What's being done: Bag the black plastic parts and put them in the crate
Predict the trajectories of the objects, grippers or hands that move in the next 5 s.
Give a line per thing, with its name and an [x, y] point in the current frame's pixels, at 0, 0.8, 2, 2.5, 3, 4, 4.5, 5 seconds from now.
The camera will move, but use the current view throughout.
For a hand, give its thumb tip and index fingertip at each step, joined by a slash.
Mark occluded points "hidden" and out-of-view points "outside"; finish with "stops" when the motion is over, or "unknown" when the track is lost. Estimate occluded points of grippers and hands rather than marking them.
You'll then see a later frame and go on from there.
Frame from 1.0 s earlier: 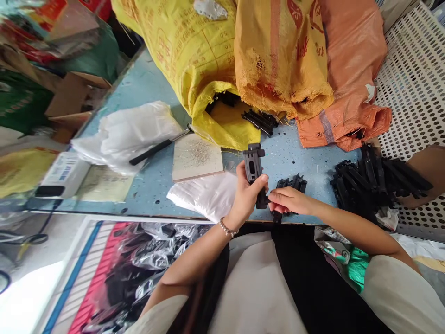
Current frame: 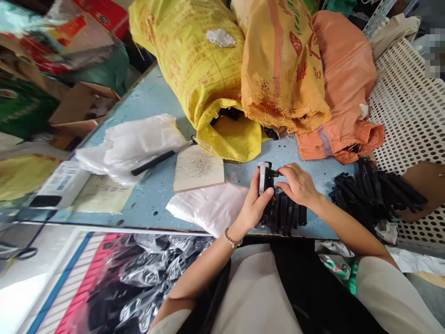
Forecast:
black plastic parts: [266, 181] [275, 202] [260, 194] [260, 201] [271, 209] stops
black plastic parts: hidden [273, 136] [273, 136] [273, 136] [269, 132] [265, 207] [270, 238] [263, 248]
left hand: [270, 186]/[260, 169] [280, 202]/[271, 180] [266, 187]/[260, 171] [262, 194]/[259, 185] [264, 198]/[260, 183] [269, 193]/[269, 198] [272, 210]/[275, 206] [268, 208]/[271, 209]
right hand: [275, 184]/[276, 180] [276, 190]/[286, 193] [269, 209]/[272, 208] [277, 174]/[275, 176] [273, 141]/[273, 142] [269, 197]/[270, 181] [268, 249]/[278, 246] [262, 252]/[271, 247]

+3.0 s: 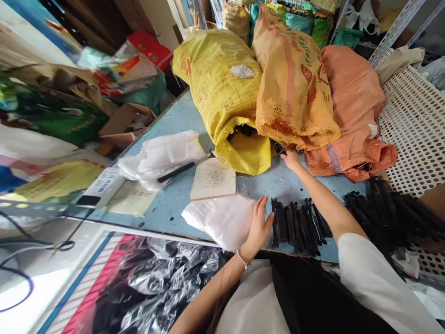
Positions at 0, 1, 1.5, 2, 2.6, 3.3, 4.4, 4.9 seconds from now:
black plastic parts: [279, 148] [273, 221] [277, 251] [270, 261] [265, 251] [286, 250] [252, 260] [123, 316]
small clear plastic bag: hidden hidden hidden hidden hidden [246, 224] [257, 235] [123, 306]
left hand: [272, 211]/[268, 196] [277, 207]/[276, 212] [279, 224]/[281, 220] [275, 222]/[278, 223] [272, 227]/[270, 219] [255, 231]/[252, 230] [255, 279]/[272, 265] [150, 310]/[161, 295]
right hand: [282, 156]/[283, 157] [277, 211]/[278, 195] [273, 265]/[283, 263] [267, 268]/[277, 264] [269, 260]/[275, 267] [296, 254]/[295, 240] [260, 257]/[260, 262] [271, 242]/[273, 237]

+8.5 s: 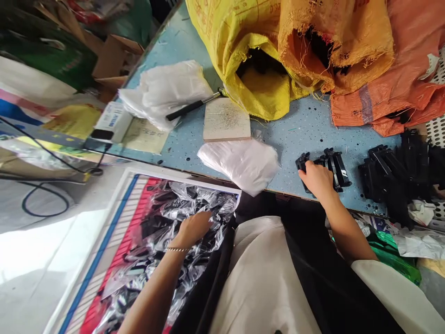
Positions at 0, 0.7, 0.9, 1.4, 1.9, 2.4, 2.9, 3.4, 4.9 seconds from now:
black plastic parts: [304, 168] [296, 169] [292, 177] [275, 188] [268, 175] hidden hidden hidden hidden
black plastic parts: [322, 164] [322, 164] [322, 164] [322, 164] [322, 164] [308, 171] [299, 175] [277, 191] hidden
small clear plastic bag: hidden [254, 165] [255, 165] [257, 161] [266, 169] hidden hidden hidden hidden
left hand: [210, 220]/[211, 218] [255, 169]/[253, 167] [259, 171]/[253, 167] [252, 176]/[264, 165] [272, 211]/[287, 196] [232, 224]/[221, 231] [259, 172]/[259, 176] [253, 171]/[263, 166] [240, 204]/[241, 205]
right hand: [302, 171]/[308, 169] [301, 180]/[301, 172] [297, 189]/[293, 183] [281, 192]/[277, 192] [273, 198]/[270, 188] [311, 177]/[308, 172] [307, 182]/[308, 176] [282, 200]/[282, 203] [348, 178]/[351, 171]

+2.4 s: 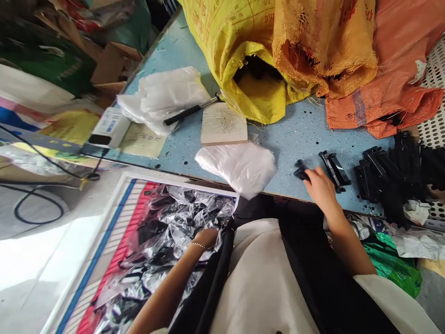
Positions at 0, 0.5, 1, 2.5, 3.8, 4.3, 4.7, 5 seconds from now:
black plastic parts: [303, 173] [295, 177] [272, 192] hidden hidden hidden hidden hidden
black plastic parts: [335, 171] [335, 171] [335, 171] [339, 171] [279, 185] hidden hidden hidden
small clear plastic bag: hidden hidden hidden hidden [267, 176] [218, 214] hidden hidden
left hand: [229, 227]/[218, 235] [256, 174]/[256, 178] [249, 173]/[260, 168] [238, 207]/[239, 208] [266, 197]/[281, 183] [221, 225]/[221, 220] unknown
right hand: [307, 178]/[305, 173] [304, 183]/[304, 177] [279, 202]/[279, 205] [344, 178]/[347, 172] [279, 190]/[274, 199] [275, 198]/[269, 191] [270, 196]/[266, 194] [265, 181]/[260, 174]

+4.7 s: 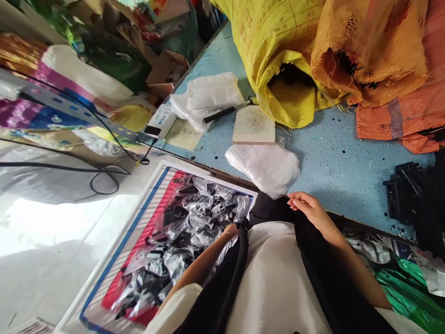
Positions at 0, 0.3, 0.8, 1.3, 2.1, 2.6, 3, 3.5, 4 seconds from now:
stack of clear plastic bags: [264, 167] [265, 165] [260, 159] [250, 154] [264, 154] stops
orange-yellow woven sack: [369, 48] [369, 48] [369, 48] [369, 48] [369, 48] outside outside outside outside
right hand: [292, 200]/[288, 197] [289, 184]/[284, 177] [257, 173]/[256, 158] [248, 161]/[246, 148] [322, 159]/[317, 154] [345, 129]/[341, 127] [382, 74]/[399, 57] outside/[444, 2] outside

